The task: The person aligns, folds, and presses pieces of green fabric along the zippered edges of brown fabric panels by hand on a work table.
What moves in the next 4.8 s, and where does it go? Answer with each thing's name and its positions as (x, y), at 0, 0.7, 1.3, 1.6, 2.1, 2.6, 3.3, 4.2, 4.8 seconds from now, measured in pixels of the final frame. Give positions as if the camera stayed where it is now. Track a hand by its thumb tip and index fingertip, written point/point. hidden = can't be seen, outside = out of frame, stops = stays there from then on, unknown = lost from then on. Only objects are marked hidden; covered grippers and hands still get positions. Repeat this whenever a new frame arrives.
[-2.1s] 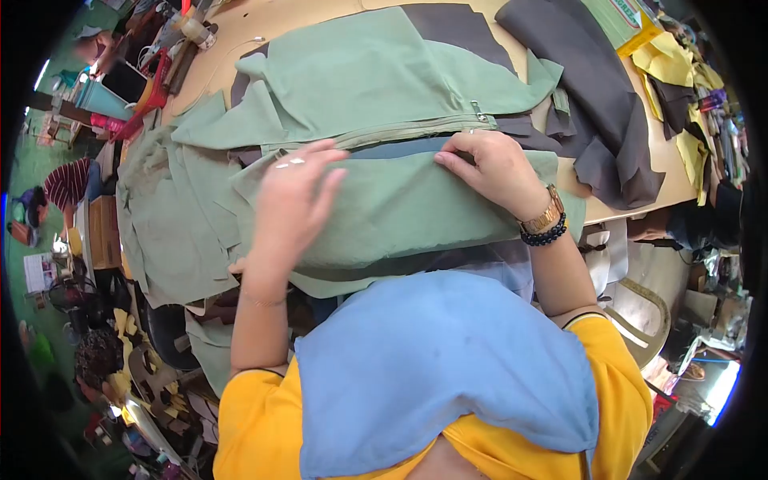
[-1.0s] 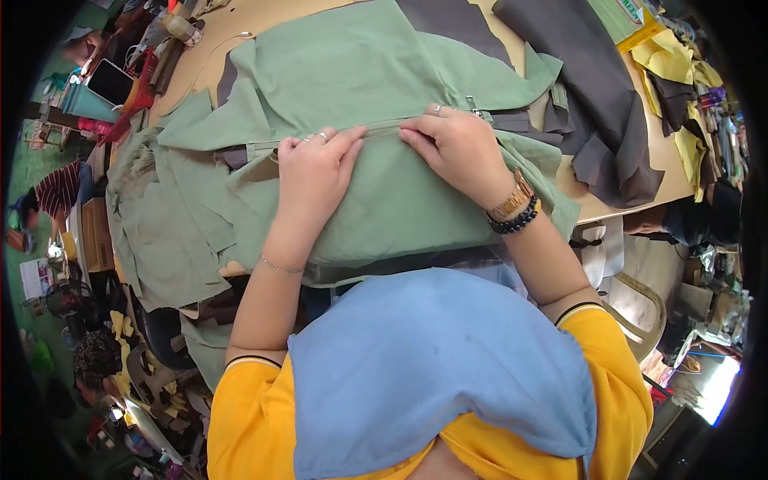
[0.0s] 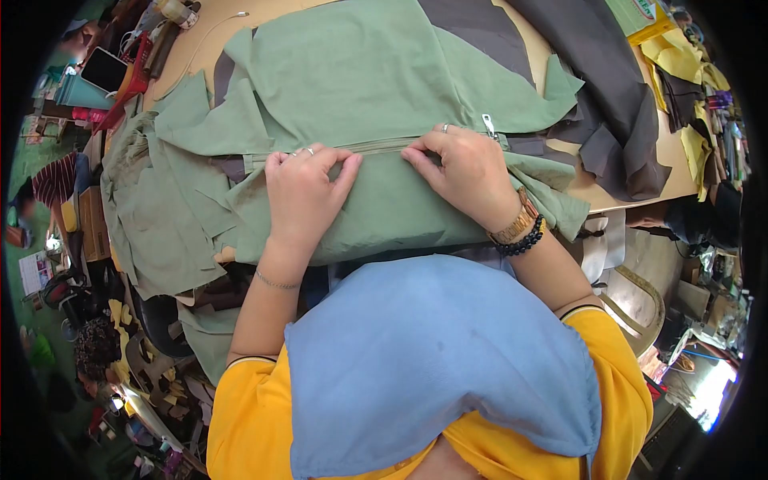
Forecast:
green fabric panel: (386, 204) (385, 202) (404, 199) (417, 200) (424, 195) (420, 201) (419, 196) stops
green and brown zippered panel: (358, 78) (359, 74) (371, 75) (377, 74) (387, 72) (384, 71) (382, 73) (397, 70) (400, 70)
left hand: (354, 159)/(342, 163) (353, 158)/(341, 163) (406, 210)/(390, 156) (417, 220)/(402, 154) (430, 221)/(411, 153) (456, 227)/(442, 154) (471, 232)/(451, 151) (479, 228)/(465, 149) (489, 222)/(477, 146)
right hand: (409, 155)/(423, 154) (409, 154)/(422, 151) (436, 154)/(444, 150) (460, 150)/(465, 145) (458, 150)/(465, 147) (479, 160)/(485, 155) (479, 148)/(485, 146) (502, 151)/(507, 147) (510, 150)/(514, 144)

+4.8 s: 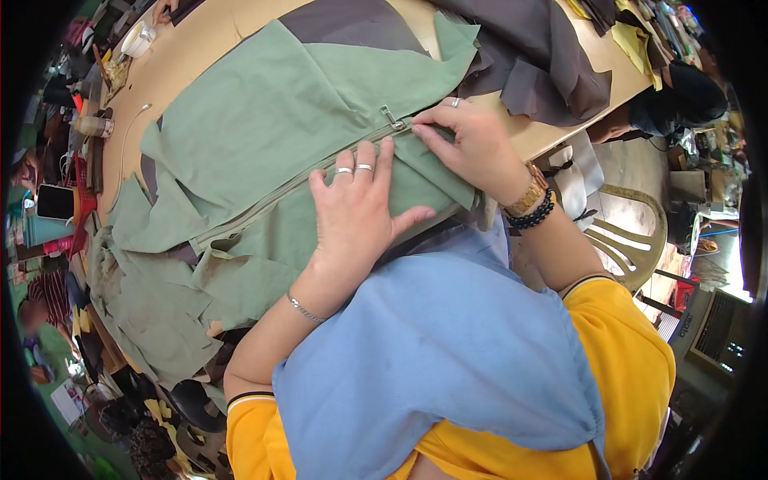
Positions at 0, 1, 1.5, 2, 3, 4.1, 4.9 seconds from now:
green fabric panel: (348, 210) (344, 212) (309, 239) (302, 241) (288, 250) (284, 256) (286, 249)
green and brown zippered panel: (266, 114) (263, 114) (236, 143) (241, 135) (236, 138) (230, 144) (239, 140)
left hand: (428, 210)/(384, 142) (421, 207)/(385, 144) (269, 225)/(256, 210) (262, 214)/(256, 218) (237, 232)/(229, 240) (251, 244)/(240, 240) (244, 229)/(238, 237)
right hand: (417, 132)/(420, 124) (419, 125)/(410, 116) (345, 213)/(315, 181) (324, 233)/(295, 195) (304, 249)/(273, 208) stops

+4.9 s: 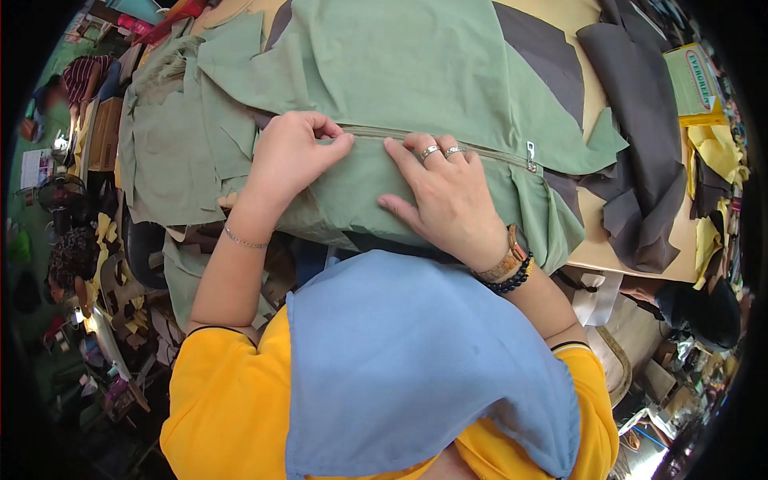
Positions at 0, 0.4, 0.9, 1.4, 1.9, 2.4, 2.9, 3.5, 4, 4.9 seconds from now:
green fabric panel: (370, 186) (370, 188) (355, 190) (349, 186) (350, 187) (349, 187) (344, 187) (360, 187) (364, 189) (367, 190)
left hand: (344, 139)/(328, 140) (347, 139)/(327, 142) (336, 140)/(319, 134) (323, 137)/(307, 136) (320, 138)/(308, 142) (320, 138)/(304, 138) (323, 137)/(302, 138) (296, 130)/(291, 125) (297, 127)/(288, 127) (277, 126)/(273, 127)
right hand: (388, 200)/(394, 145) (387, 199)/(395, 144) (364, 201)/(366, 145) (363, 199)/(368, 144) (363, 199)/(367, 145) (364, 199)/(367, 145) (356, 197)/(357, 143) (335, 190)/(343, 137) (333, 188)/(344, 137) (328, 186)/(327, 133)

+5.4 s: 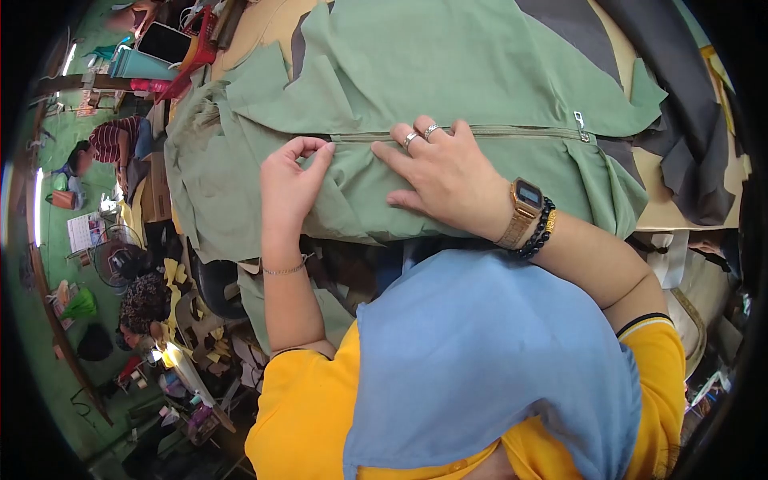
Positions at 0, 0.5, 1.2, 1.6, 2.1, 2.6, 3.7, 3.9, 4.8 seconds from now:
green fabric panel: (432, 192) (435, 191) (469, 187) (493, 192) (510, 189) (518, 187) (299, 304) (287, 297) hidden
green and brown zippered panel: (438, 66) (437, 65) (457, 52) (471, 56) (463, 54) (474, 49) hidden hidden hidden
plain brown fabric piece: (680, 102) (680, 102) (680, 102) (680, 102) (680, 102) (680, 102) (680, 102) (684, 74) (548, 49)
left hand: (329, 145)/(322, 149) (331, 141)/(324, 132) (332, 140)/(332, 131) (395, 126)/(389, 118) (570, 142)/(551, 128) (494, 128)/(484, 108) (292, 300)/(272, 297) (247, 290)/(235, 298) (488, 115)/(510, 103)
right hand: (395, 196)/(383, 146) (393, 196)/(381, 145) (452, 204)/(452, 128) (549, 218)/(564, 167) (547, 234)/(551, 226) (622, 474)/(532, 472) (581, 162)/(545, 149) (652, 97)/(663, 81) (608, 88)/(625, 65)

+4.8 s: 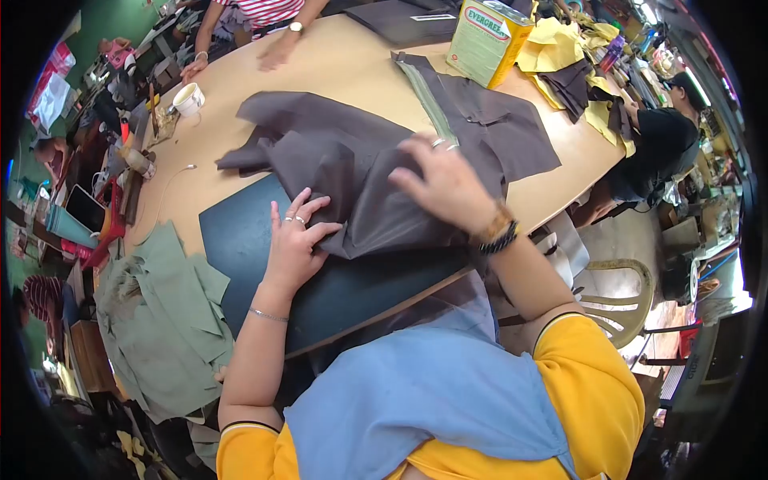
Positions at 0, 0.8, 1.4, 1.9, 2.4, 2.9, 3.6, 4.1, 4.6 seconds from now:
plain brown fabric piece: (348, 174) (511, 75) (496, 113) stops
brown panel with green zipper: (492, 126) (492, 126) (474, 132) (349, 163) (259, 140) (315, 192) (250, 158) (238, 190) (247, 216)
dark rectangular work mat: (324, 274) (324, 274) (324, 274) (324, 274) (324, 274) (324, 274) (336, 243) (322, 257) (320, 271)
left hand: (325, 243)/(336, 228) (327, 235)/(324, 209) (333, 230)/(330, 202) (265, 183)/(269, 171) (176, 224)/(188, 194) (312, 275)/(301, 240) (238, 184)/(234, 187) (272, 225)/(261, 202) (298, 275)/(276, 235)
right hand: (391, 180)/(404, 151) (522, 85)/(526, 70) (420, 138)/(417, 138) (424, 66)/(366, 57) (412, 100)/(401, 97) (380, 327)/(356, 281) (350, 189)/(368, 139) (381, 275)/(380, 229) (414, 264)/(422, 208)

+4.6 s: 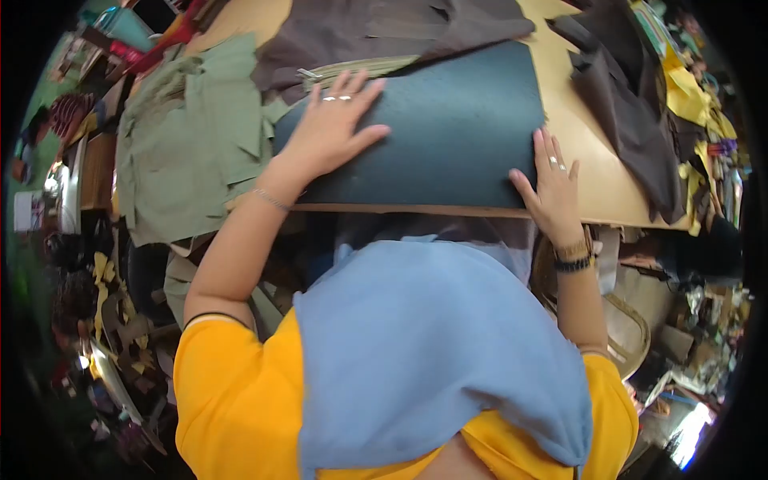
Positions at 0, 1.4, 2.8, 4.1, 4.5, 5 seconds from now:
brown panel with green zipper: (384, 26) (383, 24) (399, 31) (405, 33) (407, 31) (463, 25)
dark rectangular work mat: (414, 132) (392, 135) stops
green fabric panel: (186, 144) (186, 144) (171, 146) (151, 126) (115, 79) (426, 168)
left hand: (382, 128)/(377, 79) (375, 108)/(379, 70) (178, 132)/(166, 136) (94, 99)/(109, 88) unknown
right hand: (501, 181)/(534, 135) (374, 157)/(361, 109) (496, 126)/(498, 99) (492, 128)/(498, 103) (491, 126)/(497, 102) (452, 198)/(460, 112)

